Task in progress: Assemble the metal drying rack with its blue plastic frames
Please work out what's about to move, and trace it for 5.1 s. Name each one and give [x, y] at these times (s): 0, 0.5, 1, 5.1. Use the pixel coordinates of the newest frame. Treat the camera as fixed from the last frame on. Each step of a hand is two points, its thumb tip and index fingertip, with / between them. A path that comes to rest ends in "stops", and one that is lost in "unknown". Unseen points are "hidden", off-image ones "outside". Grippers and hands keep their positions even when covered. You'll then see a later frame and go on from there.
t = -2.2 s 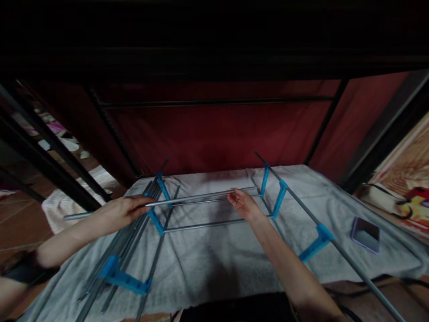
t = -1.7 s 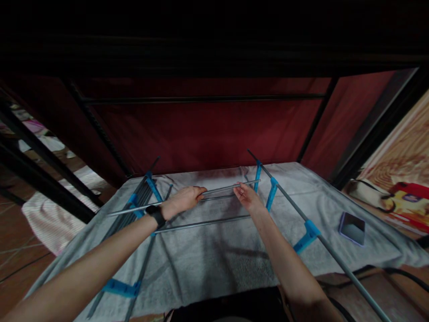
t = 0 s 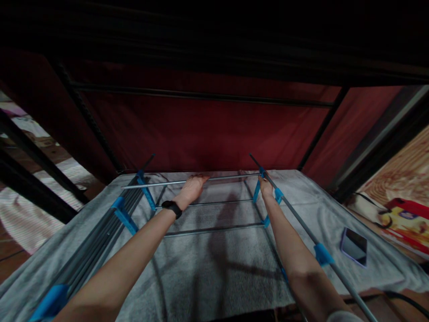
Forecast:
silver metal rod: [194, 181] [194, 181] [194, 179] [203, 178]
left hand: [199, 185]/[209, 179] [199, 184]/[211, 178] [199, 183]/[210, 176] [150, 177]/[150, 178]
right hand: [260, 177]/[260, 172] [259, 175]/[260, 173] [260, 176]/[260, 174] [204, 159]/[202, 153]

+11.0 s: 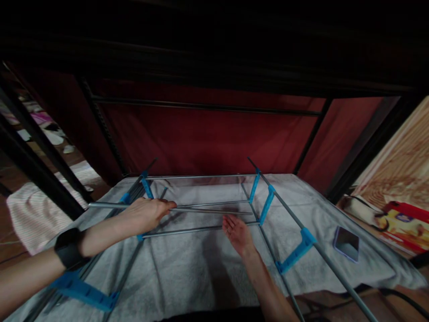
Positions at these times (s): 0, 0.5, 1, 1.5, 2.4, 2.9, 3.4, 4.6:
silver metal rod: [171, 209] [190, 209] [208, 213] [201, 207] [198, 210] [193, 210] stops
left hand: [167, 210]/[175, 211] [184, 213]/[188, 210] [193, 217]/[196, 212] [189, 212]/[194, 210] [202, 211]/[205, 207] [203, 211]/[205, 206] stops

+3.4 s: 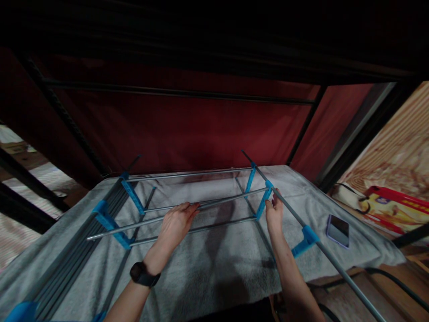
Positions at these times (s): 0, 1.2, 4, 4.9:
silver metal rod: [184, 212] [184, 210] [184, 205] [188, 195]
left hand: [196, 211]/[199, 206] [197, 211]/[200, 204] [202, 203]/[204, 200] [204, 195]/[202, 196]
right hand: [267, 200]/[272, 191] [266, 199]/[265, 192] [248, 194]/[248, 186] unknown

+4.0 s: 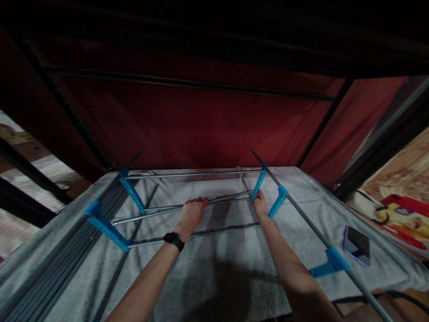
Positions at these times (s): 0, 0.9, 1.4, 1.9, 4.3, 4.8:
silver metal rod: [186, 207] [190, 196] [193, 195] [198, 197] stops
left hand: [205, 205]/[207, 202] [208, 196]/[206, 196] [209, 196]/[207, 196] [200, 199]/[206, 196] [127, 202]/[136, 201] unknown

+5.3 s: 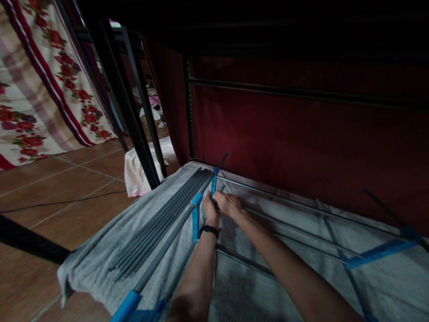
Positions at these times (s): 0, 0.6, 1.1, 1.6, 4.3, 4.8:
metal drying rack with blue plastic frames: [261, 271] [264, 271] [263, 272] [263, 274] [266, 269] [270, 272]
right hand: [214, 197]/[215, 198] [216, 198]/[215, 199] [216, 202]/[214, 203] [216, 203]/[213, 203] [368, 267]/[370, 250] unknown

